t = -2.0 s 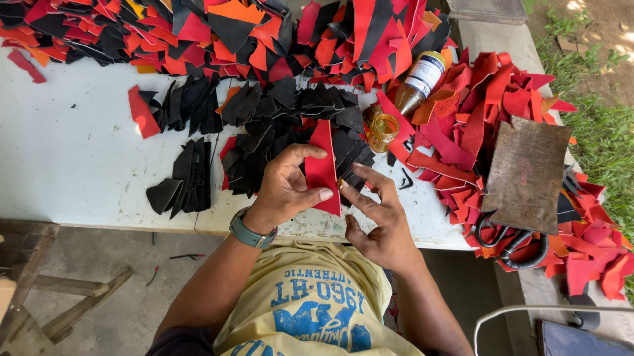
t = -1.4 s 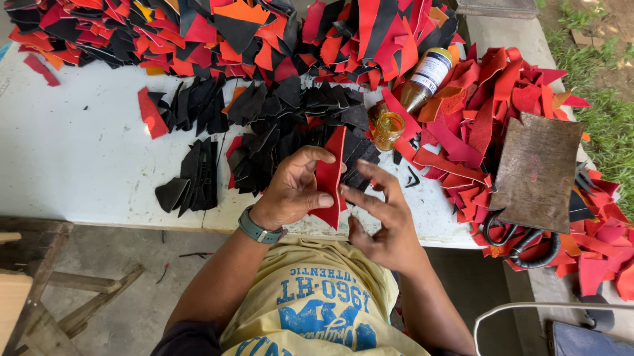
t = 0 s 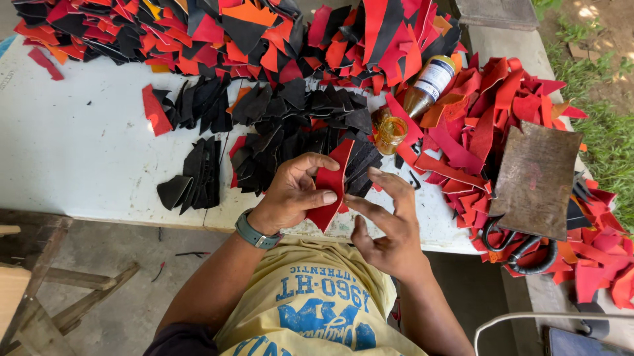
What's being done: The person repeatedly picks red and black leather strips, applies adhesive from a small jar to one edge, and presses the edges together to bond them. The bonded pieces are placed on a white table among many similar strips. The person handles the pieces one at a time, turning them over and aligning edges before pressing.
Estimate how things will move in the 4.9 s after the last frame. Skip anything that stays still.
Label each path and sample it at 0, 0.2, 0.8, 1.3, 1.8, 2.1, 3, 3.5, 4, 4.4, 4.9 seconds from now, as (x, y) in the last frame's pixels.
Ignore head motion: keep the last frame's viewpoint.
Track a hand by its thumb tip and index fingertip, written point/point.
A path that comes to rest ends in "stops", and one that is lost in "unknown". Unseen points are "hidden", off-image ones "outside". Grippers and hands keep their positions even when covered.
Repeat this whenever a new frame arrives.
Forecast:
wide tapered red leather piece: (331, 185) (331, 186) (327, 171) (318, 163) (326, 163) (324, 163) (312, 164) (309, 229) (268, 219) (87, 165) (68, 177)
left hand: (332, 198)/(335, 169) (332, 195)/(334, 166) (329, 183)/(328, 153) (319, 181)/(320, 146) (328, 178)/(327, 143) (327, 178)/(326, 143) (322, 173)/(308, 142) (316, 241)/(314, 232) (279, 232)/(271, 218) (110, 158)/(88, 156) (90, 170)/(69, 170)
right hand: (363, 217)/(350, 197) (364, 215)/(349, 194) (343, 237)/(331, 218) (399, 148)/(398, 130) (369, 203)/(372, 163) (339, 243)/(329, 213) (345, 215)/(354, 178) (326, 204)/(328, 162) (287, 194)/(299, 137) (196, 198)/(191, 126) (164, 174)/(153, 118)

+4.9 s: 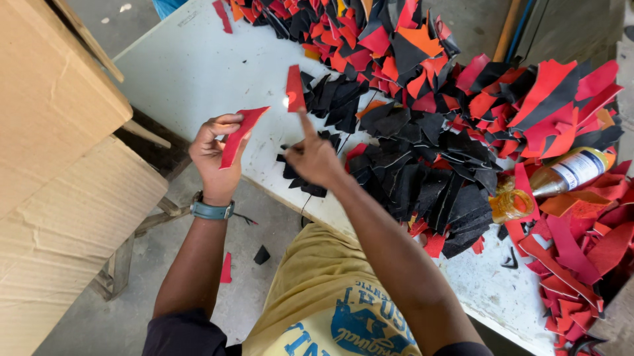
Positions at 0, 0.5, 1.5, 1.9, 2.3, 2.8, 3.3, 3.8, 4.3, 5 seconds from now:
wide tapered red leather piece: (240, 135) (291, 141) (305, 162) (303, 161) (310, 162) (323, 163) stops
crimson leather strip: (569, 247) (569, 247) (569, 247) (569, 247) (609, 254) (475, 216) (443, 214) (439, 219) (453, 243) (452, 244)
left hand: (251, 134)/(239, 128) (298, 139)/(295, 131) (295, 171)/(300, 164) (293, 162)/(295, 157) (341, 175)/(343, 170) (471, 215)/(468, 213) (443, 211)/(439, 209) (442, 218)/(452, 204) (457, 240)/(478, 218) (459, 239)/(482, 218)
right hand: (289, 156)/(305, 106) (312, 134)/(328, 101) (398, 262)/(419, 222) (594, 271)/outside (607, 272)/outside (525, 240)/(565, 212) (502, 236)/(504, 198) (524, 249)/(523, 221) (488, 278)/(513, 242) (488, 276)/(512, 243)

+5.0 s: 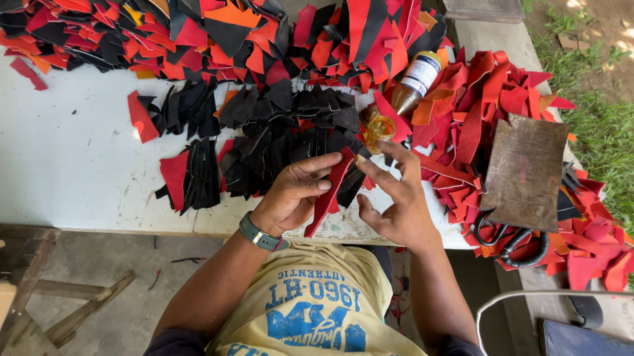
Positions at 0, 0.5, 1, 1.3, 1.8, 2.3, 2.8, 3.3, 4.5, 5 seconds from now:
crimson leather strip: (330, 190) (326, 186) (324, 185) (325, 180) (316, 164) (318, 171) (318, 175) (219, 149) (135, 116) (135, 116)
long orange-red leather strip: (470, 133) (470, 133) (470, 133) (470, 133) (470, 133) (470, 133) (470, 133) (470, 133) (470, 133) (457, 139)
left hand: (326, 184)/(340, 154) (321, 179)/(330, 157) (317, 178)/(326, 157) (323, 192)/(327, 157) (321, 188)/(316, 135) (316, 196)/(321, 139) (311, 199)/(321, 145) (213, 150)/(201, 129) unknown
right hand: (360, 204)/(355, 167) (352, 218)/(341, 192) (347, 211)/(336, 188) (342, 224)/(340, 178) (345, 225)/(332, 195) (341, 246)/(326, 223) (338, 236)/(321, 216) (372, 202)/(381, 166) (460, 178)/(495, 152) (465, 155)/(513, 116)

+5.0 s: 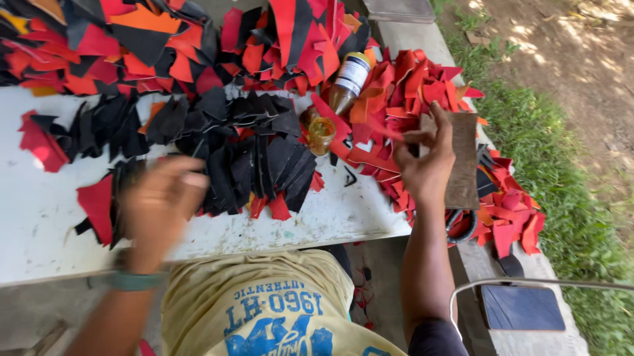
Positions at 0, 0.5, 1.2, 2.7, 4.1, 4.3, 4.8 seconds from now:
long orange-red leather strip: (390, 133) (264, 170) (257, 191) (263, 203) (256, 201) (255, 199) (253, 180)
left hand: (195, 183)/(192, 168) (272, 178)/(277, 161) (259, 182)/(263, 162) (262, 194)/(272, 161) (250, 207)/(256, 180) (252, 207)/(256, 184) (257, 198)/(255, 176)
right hand: (399, 148)/(433, 109) (334, 155)/(329, 120) (344, 159)/(329, 134) (301, 229)/(281, 204) (331, 150)/(325, 132) (330, 150)/(325, 133) (325, 148)/(328, 123)

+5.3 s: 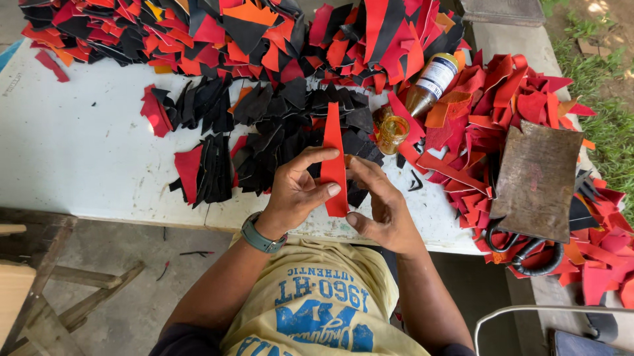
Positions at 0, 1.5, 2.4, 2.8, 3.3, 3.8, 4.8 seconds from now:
long orange-red leather strip: (333, 161) (335, 172) (320, 163) (153, 141) (198, 172) (189, 176) (189, 176)
left hand: (336, 187)/(336, 153) (325, 201)/(339, 155) (313, 180)/(317, 139) (162, 138)/(153, 136) (172, 189)/(192, 184) (209, 178)/(199, 164) (382, 204)/(383, 195)
right hand: (348, 221)/(350, 163) (352, 218)/(348, 185) (339, 238)/(330, 215) (359, 229)/(360, 202) (346, 243)/(342, 219) (466, 157)/(499, 116) (489, 160)/(534, 129)

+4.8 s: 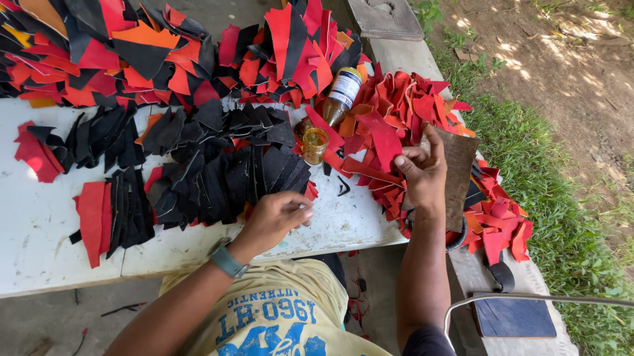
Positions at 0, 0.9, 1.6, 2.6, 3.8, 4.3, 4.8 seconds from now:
broad notched red leather strip: (382, 138) (345, 177) (271, 189) (251, 198) (440, 177) (442, 178) (448, 180)
brown rectangular sheet: (452, 178) (444, 179) stops
left hand: (313, 213)/(313, 204) (326, 190)/(332, 190) (266, 194)/(270, 172) (250, 201)/(256, 181) (449, 167)/(461, 163) (451, 170)/(461, 164) (449, 165)/(458, 164)
right hand: (397, 158)/(426, 127) (379, 163)/(398, 130) (327, 165)/(321, 138) (331, 169)/(324, 145) (453, 211)/(500, 197) (454, 211)/(500, 198) (449, 200)/(496, 176)

